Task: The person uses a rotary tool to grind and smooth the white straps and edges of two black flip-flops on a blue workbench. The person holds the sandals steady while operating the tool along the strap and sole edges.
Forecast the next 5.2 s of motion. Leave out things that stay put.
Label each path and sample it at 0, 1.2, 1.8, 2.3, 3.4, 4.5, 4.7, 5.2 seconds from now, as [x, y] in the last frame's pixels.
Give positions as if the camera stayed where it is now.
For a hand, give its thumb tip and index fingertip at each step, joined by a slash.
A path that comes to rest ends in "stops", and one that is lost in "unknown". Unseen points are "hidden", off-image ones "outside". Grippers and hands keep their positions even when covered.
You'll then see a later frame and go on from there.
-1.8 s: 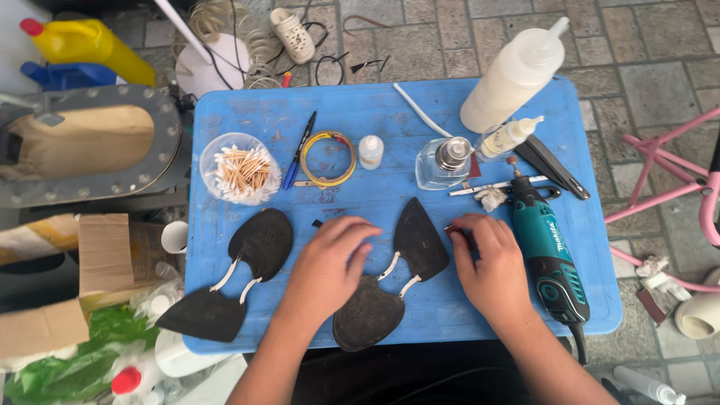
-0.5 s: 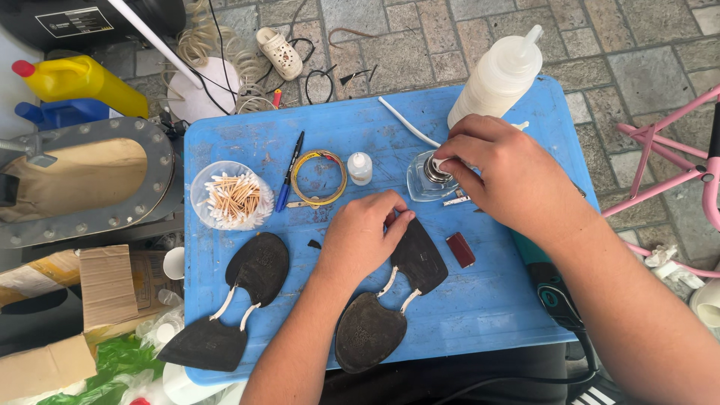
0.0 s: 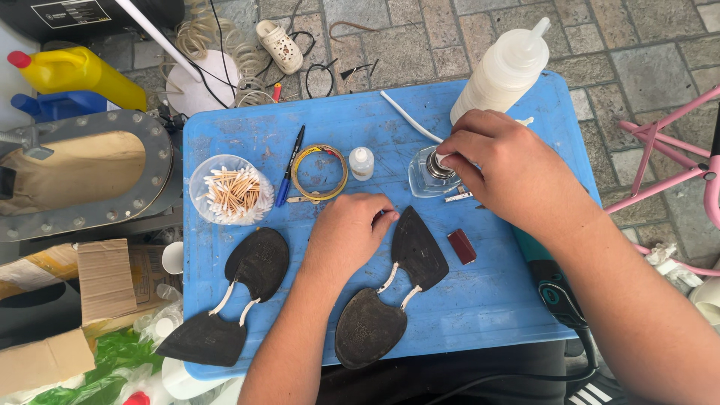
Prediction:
black two-piece sole with white strips: [398, 286] [398, 286] [398, 286] [397, 288] [404, 288] [402, 281] [396, 278] [386, 265]
crumpled white tissue wad: [442, 160] [453, 155] [452, 158] [405, 251] [399, 222] [446, 203] [456, 209] [407, 279]
left hand: [397, 216]/[391, 213] [407, 220]/[395, 219] [404, 226]/[393, 222] [402, 288]/[385, 243] [403, 284]/[376, 247] [425, 308]/[395, 262] [400, 299]/[388, 266] [390, 280]/[381, 278]
right hand: [445, 166]/[447, 153] [458, 159]/[462, 148] [454, 160]/[457, 149] [416, 265]/[412, 250] [407, 230]/[406, 221] [446, 213]/[456, 205] [457, 215]/[463, 206] [415, 281]/[411, 271]

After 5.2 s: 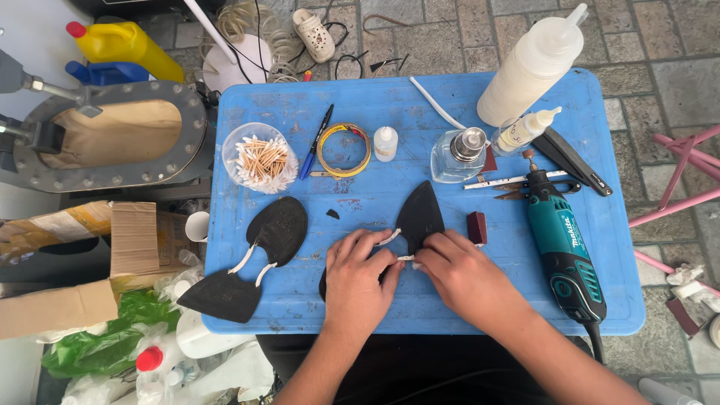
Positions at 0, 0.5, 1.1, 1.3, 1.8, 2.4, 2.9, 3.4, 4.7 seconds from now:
crumpled white tissue wad: [417, 264] [432, 255] [393, 245] [403, 209] [427, 264] [490, 215] [498, 217] stops
folded dark red sandpaper piece: [476, 227] [476, 227] [476, 227] [476, 227] [476, 227] [476, 227] [440, 243] [417, 232] [417, 249]
left hand: [400, 265]/[391, 262] [402, 267]/[393, 266] [396, 274]/[389, 269] [394, 278]/[388, 273] [395, 274]/[388, 272] [396, 272]/[386, 241] [405, 269]/[399, 263] [411, 271]/[404, 262] [412, 277]/[406, 268]
right hand: [425, 269]/[422, 258] [437, 257]/[440, 248] [403, 251]/[401, 241] [410, 217]/[411, 209] [431, 275]/[436, 266] [473, 231]/[492, 220] [440, 260]/[443, 237] [422, 247]/[429, 244] [428, 271]/[431, 268]

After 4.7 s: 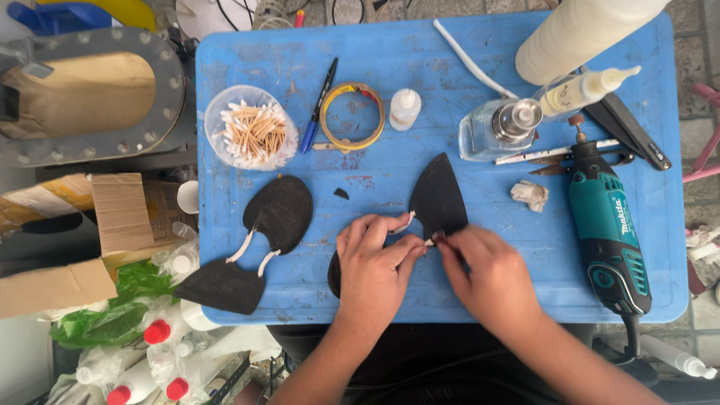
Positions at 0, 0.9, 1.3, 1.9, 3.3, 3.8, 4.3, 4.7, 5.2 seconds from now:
folded dark red sandpaper piece: [440, 237] [439, 242] [433, 231] [435, 233] [442, 244] [430, 232] [440, 239] [438, 228] [444, 202]
right hand: [441, 246]/[445, 242] [441, 246]/[444, 236] [441, 251]/[444, 237] [443, 250]/[445, 234] [447, 249]/[449, 235] [441, 249]/[443, 235] [443, 243]/[446, 232] [445, 237]/[450, 232] [450, 221]/[457, 219]

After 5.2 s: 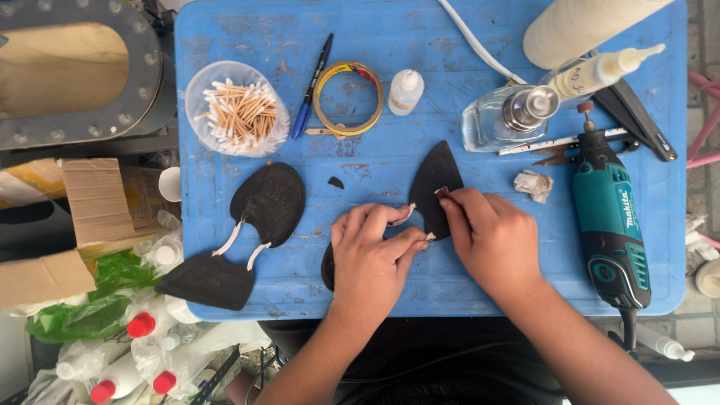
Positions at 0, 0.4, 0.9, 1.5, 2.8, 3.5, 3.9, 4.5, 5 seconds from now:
black two-piece sole with white strips: [408, 223] [407, 224] [411, 227] [410, 225] [400, 233] [405, 234] [411, 236] [398, 235] [394, 233]
folded dark red sandpaper piece: [442, 192] [440, 200] [433, 216] [426, 191] [477, 224] [476, 228] [475, 237] [490, 229] [504, 221]
left hand: [425, 247]/[420, 240] [424, 248]/[418, 240] [426, 250]/[420, 241] [425, 247]/[419, 239] [437, 210]/[422, 206] [441, 212]/[425, 209] [434, 207]/[430, 204] [424, 206]/[416, 198] [371, 200]/[369, 194]
right hand: [445, 211]/[452, 209] [446, 217]/[450, 215] [436, 227]/[441, 225] [433, 203]/[437, 204] [448, 217]/[443, 209] [449, 225]/[446, 215] [454, 221]/[451, 211] [475, 236]/[492, 207] [502, 225]/[511, 212]

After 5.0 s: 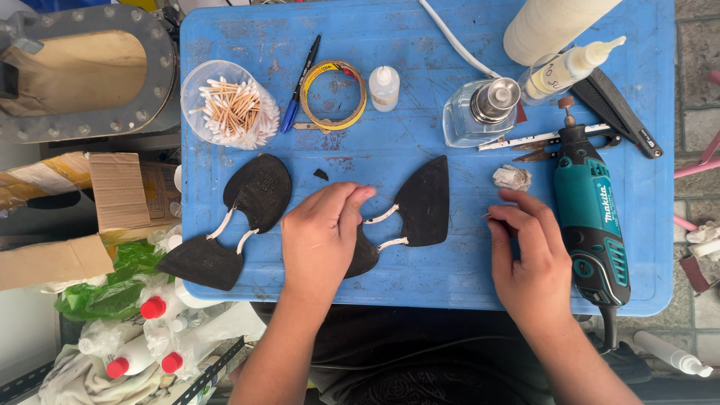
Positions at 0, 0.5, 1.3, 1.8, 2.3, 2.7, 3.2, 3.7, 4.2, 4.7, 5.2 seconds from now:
black two-piece sole with white strips: [386, 227] [387, 223] [395, 215] [407, 223] [407, 222] [408, 223] [410, 226] [413, 230] [413, 237] stops
folded dark red sandpaper piece: [495, 218] [463, 230] [456, 216] [449, 221] [434, 229] [429, 220] [430, 213] [438, 238] [441, 237] [435, 233] [432, 220]
left hand: [364, 195]/[363, 189] [412, 241]/[413, 223] [411, 236]/[414, 222] [410, 240]/[403, 226] [421, 242]/[413, 202] [422, 244]/[415, 203] [423, 247]/[414, 205] [425, 246]/[409, 212] [426, 256]/[417, 195] stops
right hand: [493, 222]/[501, 210] [470, 229]/[478, 218] [456, 229]/[461, 204] [447, 233]/[445, 211] [434, 231]/[438, 221] [432, 229]/[434, 222] [428, 225]/[444, 227] [432, 243]/[446, 246] [432, 240]/[444, 240] [432, 237]/[441, 235] [433, 232]/[436, 228]

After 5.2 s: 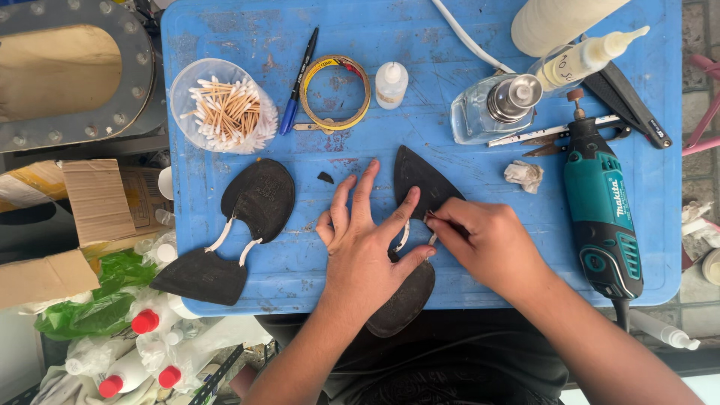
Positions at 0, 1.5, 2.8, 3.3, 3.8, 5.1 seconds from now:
folded dark red sandpaper piece: [434, 217] [430, 206] [425, 190] [442, 218] [441, 213] [440, 225]
right hand: [437, 229]/[439, 225] [432, 217]/[439, 215] [430, 204]/[442, 206] [439, 222]/[447, 221] [435, 219]/[445, 220] [440, 231]/[450, 229]

